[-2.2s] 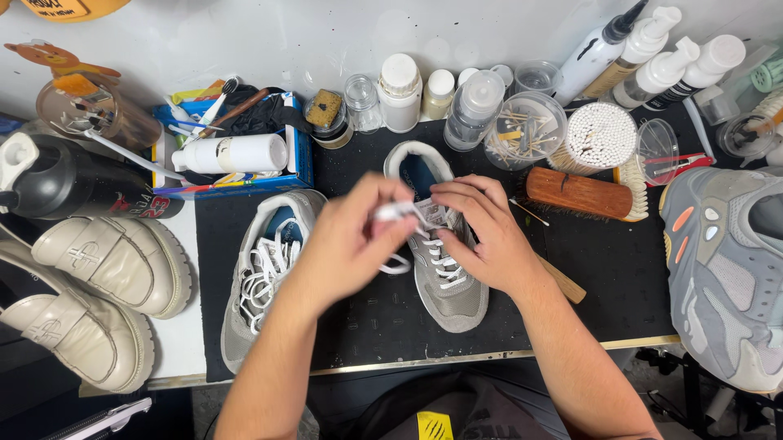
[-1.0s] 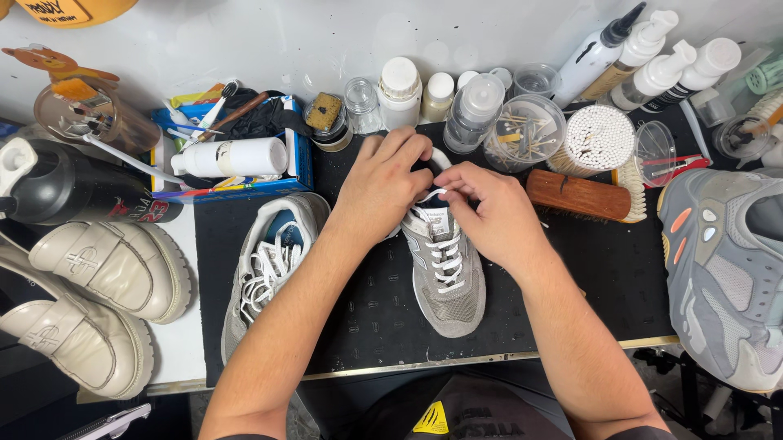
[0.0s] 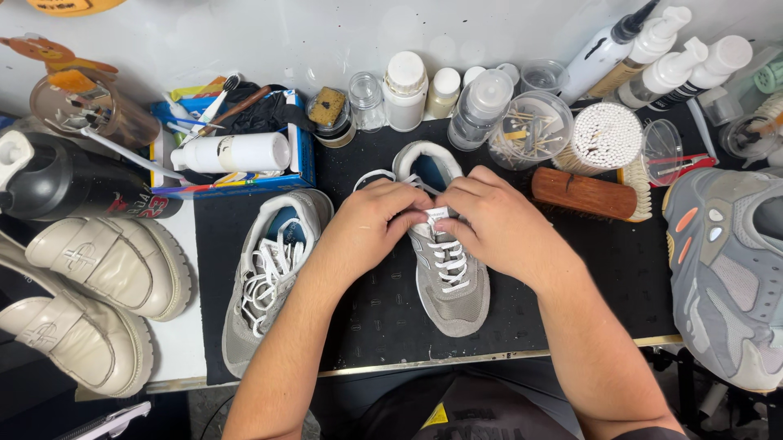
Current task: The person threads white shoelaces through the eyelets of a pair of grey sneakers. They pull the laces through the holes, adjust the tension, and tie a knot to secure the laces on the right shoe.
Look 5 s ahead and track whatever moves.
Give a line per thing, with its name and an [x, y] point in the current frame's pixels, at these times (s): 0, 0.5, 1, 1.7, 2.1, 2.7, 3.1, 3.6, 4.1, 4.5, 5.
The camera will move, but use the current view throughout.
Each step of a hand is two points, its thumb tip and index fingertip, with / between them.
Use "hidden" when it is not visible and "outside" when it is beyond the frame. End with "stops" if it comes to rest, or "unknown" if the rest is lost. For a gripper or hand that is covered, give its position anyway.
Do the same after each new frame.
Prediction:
grey sneaker: [447, 251] [444, 252] [443, 250] [445, 252] [442, 250] [440, 249] [441, 249] [442, 248] [439, 251] [440, 281] [441, 297]
white shoelace: [445, 247] [436, 243] [437, 225] [455, 202] [449, 217] [419, 220] [424, 215] [440, 222] [425, 299] stops
left hand: [423, 220]/[424, 202] [415, 195]/[419, 185] [396, 228]/[390, 196] [425, 184]/[429, 182] [412, 213]/[419, 201] [387, 218]/[384, 205] [394, 194]/[394, 186] [417, 204]/[426, 192] [404, 177]/[398, 144] [404, 207]/[396, 185] [402, 196]/[389, 192]
right hand: [441, 227]/[441, 210] [439, 247]/[436, 239] [423, 255]/[441, 229] [429, 247]/[436, 227] [433, 242]/[433, 217] [428, 244]/[436, 220] [423, 250]/[433, 221] [428, 250]/[433, 218] [429, 257]/[431, 227] [430, 207]/[423, 183] [430, 206]/[425, 201]

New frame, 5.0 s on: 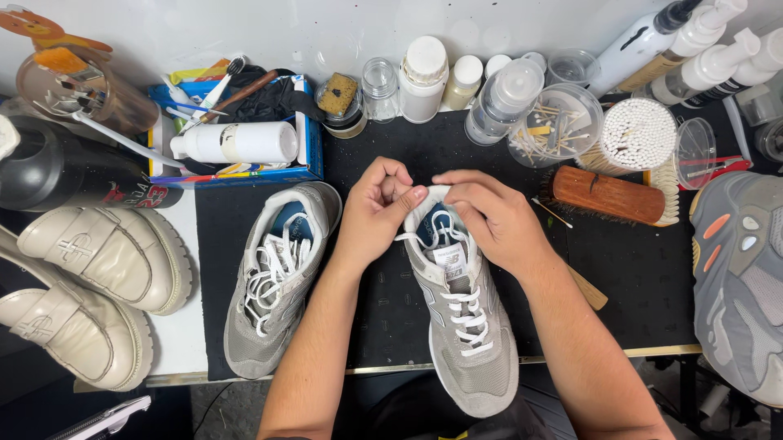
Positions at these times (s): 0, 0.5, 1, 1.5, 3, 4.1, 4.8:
right hand: [452, 204]/[448, 198] [443, 218]/[438, 206] [441, 217]/[444, 206] [448, 223]/[442, 207] [442, 211]/[436, 197] [443, 215]/[442, 199] [432, 216]/[434, 192]

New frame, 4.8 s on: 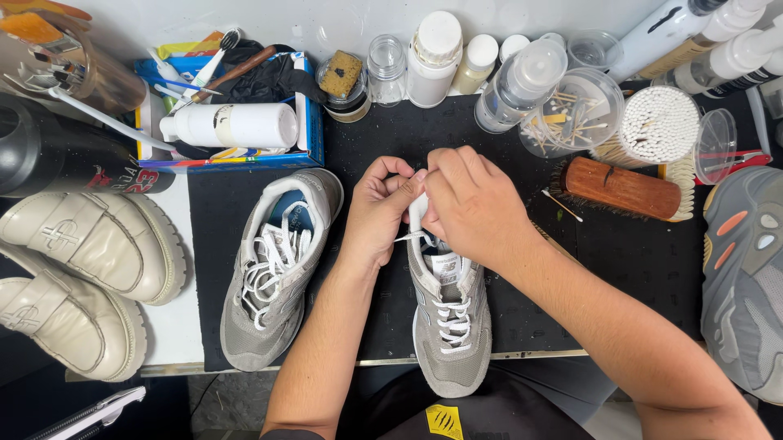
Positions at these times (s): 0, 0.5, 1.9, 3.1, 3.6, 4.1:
grey sneaker: [449, 291] [450, 289] [481, 286] [497, 282] [491, 281] [482, 278]
left hand: [421, 175]/[411, 174] [423, 175]/[413, 178] [467, 168]/[453, 155] [455, 191]/[459, 168] [428, 156]/[423, 150] [440, 188]/[442, 172]
right hand: [433, 206]/[435, 181] [450, 194]/[453, 173] [477, 179]/[491, 172] [468, 167]/[478, 152] [465, 170]/[475, 156] [456, 160]/[469, 145]

